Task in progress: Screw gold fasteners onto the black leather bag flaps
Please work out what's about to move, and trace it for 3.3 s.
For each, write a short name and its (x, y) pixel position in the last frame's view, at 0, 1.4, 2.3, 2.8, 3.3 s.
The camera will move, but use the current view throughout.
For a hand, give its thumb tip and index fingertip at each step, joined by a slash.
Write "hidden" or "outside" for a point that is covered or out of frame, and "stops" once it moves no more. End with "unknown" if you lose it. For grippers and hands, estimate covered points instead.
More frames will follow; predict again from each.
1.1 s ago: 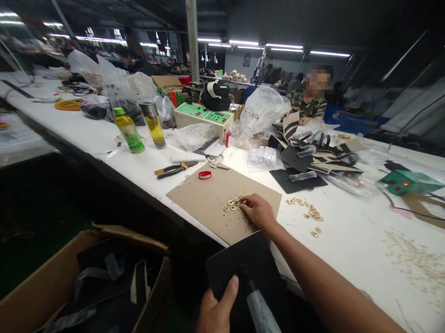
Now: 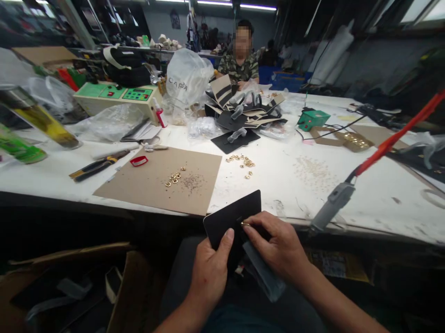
black leather bag flap with wrapped handle: (236, 236) (266, 261) (267, 246) (257, 243) (249, 240)
gold ring fastener: (243, 224) (269, 258) hidden hidden hidden
left hand: (233, 228)/(235, 223) (259, 266)/(248, 250) (257, 219)/(251, 209) unknown
right hand: (248, 227)/(244, 227) (283, 280)/(278, 260) unknown

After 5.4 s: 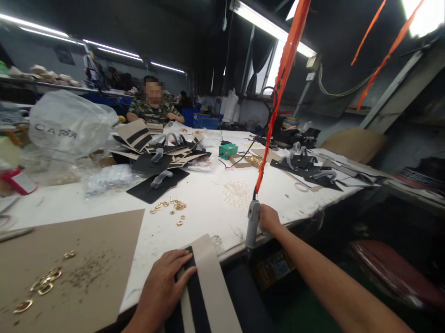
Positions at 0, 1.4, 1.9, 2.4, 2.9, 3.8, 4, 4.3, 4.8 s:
black leather bag flap with wrapped handle: (207, 294) (197, 328) (199, 324) (199, 323) (200, 327) (194, 322) stops
grey electric screwdriver with orange cord: (253, 225) (253, 225) (253, 225) (253, 225) (243, 226) (203, 225) (204, 226) (202, 227) (197, 229)
left hand: (193, 265)/(193, 255) (198, 273)/(194, 261) (199, 275)/(193, 260) (198, 274)/(194, 260) (198, 275)/(194, 261) (198, 273)/(195, 261) (198, 272)/(195, 262) (198, 272)/(195, 267) (198, 271)/(194, 269)
right hand: (253, 208)/(256, 205) (193, 263)/(194, 267) (191, 264)/(196, 267) (228, 245)/(232, 243) (234, 228)/(238, 218) (185, 234)/(186, 226) (184, 236)/(186, 232) (180, 240)/(183, 239) (175, 245)/(180, 248)

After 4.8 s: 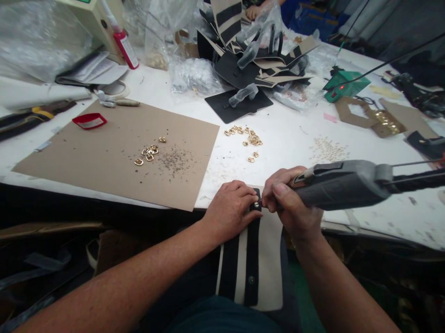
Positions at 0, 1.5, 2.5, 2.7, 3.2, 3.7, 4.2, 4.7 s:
black leather bag flap with wrapped handle: (250, 252) (257, 260) (269, 271) (266, 265) (267, 278) (265, 286) (288, 257) (282, 228)
grey electric screwdriver with orange cord: (334, 186) (393, 230) stops
gold ring fastener: hidden hidden (312, 245) (289, 226) (284, 224) (286, 220) (313, 190) (290, 162)
left hand: (264, 213)/(258, 207) (258, 213)/(248, 212) (283, 244)/(272, 209) (273, 241)/(270, 211) (272, 227)/(275, 210) (270, 221)/(274, 208) (275, 259)/(278, 246) (290, 266)/(285, 240)
right hand: (274, 184)/(279, 192) (371, 251)/(389, 239) (331, 261)/(333, 249) (290, 233)/(291, 229) (288, 230)/(281, 224) (300, 213)/(304, 188) (338, 207)/(308, 200) (301, 291)/(309, 296)

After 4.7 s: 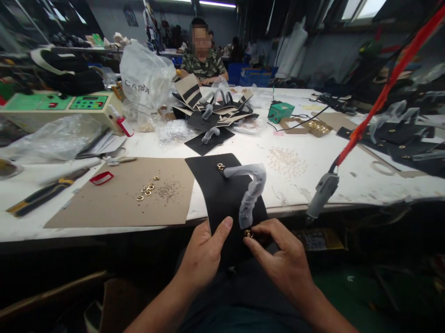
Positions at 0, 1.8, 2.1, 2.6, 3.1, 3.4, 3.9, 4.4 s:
black leather bag flap with wrapped handle: (229, 203) outside outside hidden hidden hidden hidden hidden
black leather bag flap with wrapped handle: (209, 140) (209, 140) (209, 140) (203, 146) (167, 221) (179, 239) (171, 245) (169, 253)
gold ring fastener: hidden hidden hidden hidden (130, 187) (130, 187) (150, 191) hidden
left hand: (231, 219)/(237, 213) (261, 255)/(258, 251) unknown
right hand: (250, 239)/(253, 239) outside (238, 151)/(237, 145) (202, 137)/(205, 137) (144, 206)/(166, 207) (144, 187)/(145, 185) (156, 189)/(159, 187) (154, 186)/(155, 187)

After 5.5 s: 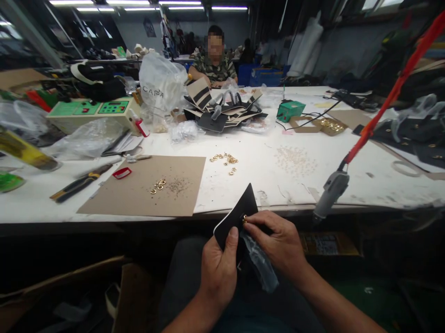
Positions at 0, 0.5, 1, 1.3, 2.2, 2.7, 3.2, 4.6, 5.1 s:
black leather bag flap with wrapped handle: (238, 227) (243, 227) (240, 226) (240, 227) (245, 281) (255, 282) (238, 238) (243, 246) (240, 234)
gold ring fastener: (245, 219) (253, 221) (245, 220) (243, 221) (256, 280) (250, 264) hidden hidden hidden
left hand: (236, 228)/(240, 222) (243, 232)/(246, 226) (244, 240)/(245, 237) (242, 248)/(240, 229) (239, 273)/(213, 236) (244, 276)/(251, 271) (235, 209)/(232, 206) (237, 206)/(239, 199) (237, 205)/(237, 196)
right hand: (247, 225)/(245, 225) (255, 225)/(254, 229) (249, 223)/(247, 227) (249, 236)/(242, 226) (276, 297)/(260, 280) (264, 280)/(252, 264) (240, 208)/(239, 208) (238, 200)/(241, 202) (294, 179)/(295, 176)

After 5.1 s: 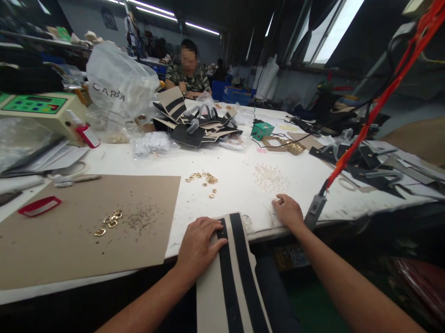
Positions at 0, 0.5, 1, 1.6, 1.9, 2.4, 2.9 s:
black leather bag flap with wrapped handle: (231, 282) (230, 291) (231, 296) stops
right hand: (276, 201)/(276, 197) (270, 207)/(271, 210) (259, 211)/(259, 213) (224, 234)/(224, 239) (223, 233)/(224, 236) (301, 229)/(315, 225) (301, 219)/(298, 214)

